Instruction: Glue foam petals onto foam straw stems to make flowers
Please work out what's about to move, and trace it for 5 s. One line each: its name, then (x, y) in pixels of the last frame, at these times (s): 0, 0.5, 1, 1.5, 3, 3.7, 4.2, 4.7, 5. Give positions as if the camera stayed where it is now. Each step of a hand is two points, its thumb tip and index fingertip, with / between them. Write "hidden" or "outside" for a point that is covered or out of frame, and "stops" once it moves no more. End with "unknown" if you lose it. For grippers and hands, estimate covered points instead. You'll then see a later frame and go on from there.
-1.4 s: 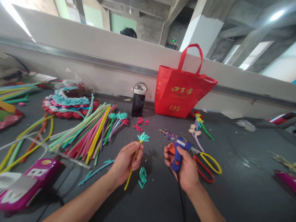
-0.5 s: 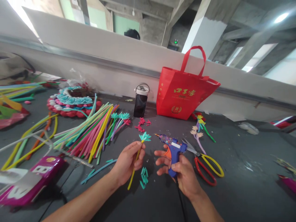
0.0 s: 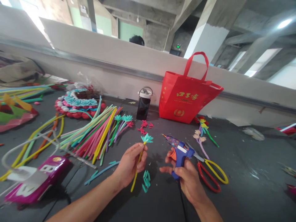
teal flower on yellow stem: (140, 157) (140, 157) (140, 157) (140, 156) (138, 155) (137, 157) (142, 182) (151, 183) (147, 163)
blue hot glue gun: (179, 153) (171, 151) (180, 152) (175, 162) (181, 155) (180, 154) (176, 167) (176, 170) (176, 170)
left hand: (144, 145)/(146, 150) (144, 145)/(146, 150) (144, 145)/(147, 150) (143, 145)/(145, 149) (141, 143)/(143, 146) (142, 143)/(141, 146) (146, 164)/(147, 168) (159, 168)/(155, 174) (153, 152)/(152, 157)
right hand: (175, 167)/(174, 154) (172, 163)/(168, 150) (178, 156)/(174, 154) (174, 167)/(170, 163) (177, 158)/(173, 155) (179, 157)/(186, 145) (178, 170)/(180, 155) (167, 177)/(158, 149) (183, 138)/(178, 142)

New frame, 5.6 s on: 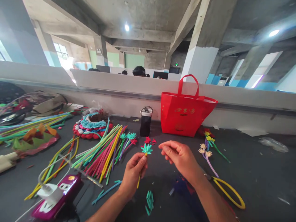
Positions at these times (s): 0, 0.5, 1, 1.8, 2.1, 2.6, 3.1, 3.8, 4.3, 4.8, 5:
teal flower on yellow stem: (143, 163) (147, 161) (148, 162) (149, 161) (149, 162) (148, 161) (147, 161) (148, 163) (149, 163) (149, 165) (150, 166)
left hand: (147, 156)/(148, 159) (151, 161)/(151, 163) (151, 161)/(151, 164) (150, 163)/(151, 165) (151, 163)/(152, 165) (150, 161)/(150, 164) (148, 159)/(148, 165) (150, 162)/(150, 168) stops
right hand: (164, 145)/(160, 147) (154, 156)/(153, 156) (175, 142)/(175, 147) (156, 157)/(157, 159) (160, 154)/(161, 159) (193, 138)/(193, 143) (163, 147)/(162, 146) (160, 153)/(158, 154) (180, 140)/(179, 139) (158, 158)/(154, 158) (162, 151)/(161, 152)

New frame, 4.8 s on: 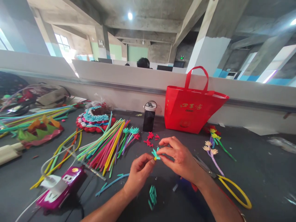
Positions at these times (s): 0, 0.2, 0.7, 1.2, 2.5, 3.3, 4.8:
left hand: (155, 160)/(154, 166) (155, 160)/(153, 166) (151, 154)/(151, 161) (153, 156)/(152, 162) stops
right hand: (162, 155)/(158, 155) (168, 148)/(166, 149) (182, 139)/(180, 139) (161, 150)/(160, 152) (172, 143)/(171, 146) (163, 152)/(162, 154) (172, 145)/(172, 148)

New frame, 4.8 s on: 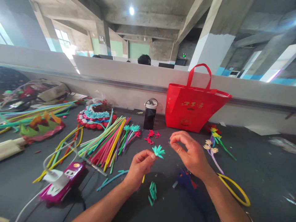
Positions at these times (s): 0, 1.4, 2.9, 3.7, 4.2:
teal flower on yellow stem: (151, 160) (151, 161) (147, 166) stops
right hand: (173, 143)/(173, 146) (175, 140)/(173, 143) (166, 149)/(162, 147) (183, 135)/(183, 137) (163, 148)/(163, 150)

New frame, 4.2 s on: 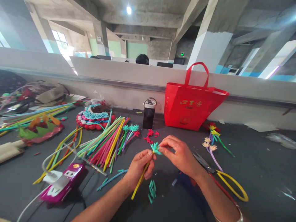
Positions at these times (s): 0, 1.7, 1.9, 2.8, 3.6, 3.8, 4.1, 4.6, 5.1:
teal flower on yellow stem: (146, 166) (139, 157) (139, 157) (124, 172) (128, 174) stops
small red foam petal: hidden hidden hidden hidden (153, 161) (157, 172) (160, 168) (160, 139) hidden
left hand: (152, 152)/(155, 159) (142, 144)/(144, 147) (142, 144)/(144, 148) (129, 156)/(131, 160) (132, 159)/(134, 164) stops
right hand: (161, 147)/(161, 149) (168, 147)/(169, 143) (165, 152)/(166, 148) (164, 178)/(154, 174) (162, 185)/(151, 171) (166, 181)/(158, 178) (165, 167)/(159, 162) (158, 145)/(157, 142) (160, 165)/(161, 163)

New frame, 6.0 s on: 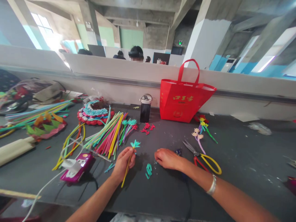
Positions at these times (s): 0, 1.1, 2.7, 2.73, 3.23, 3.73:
teal flower on yellow stem: (129, 160) (128, 159) (124, 160) stops
left hand: (133, 148)/(135, 152) (130, 148)/(133, 152) (126, 149)/(129, 151) (126, 149)/(129, 151) (125, 149)/(128, 151) (128, 149)/(130, 152)
right hand: (159, 158)/(157, 160) (154, 154)/(151, 155) (155, 163)/(147, 162) (155, 163)/(147, 162) (159, 164)/(147, 161) (163, 168)/(152, 165)

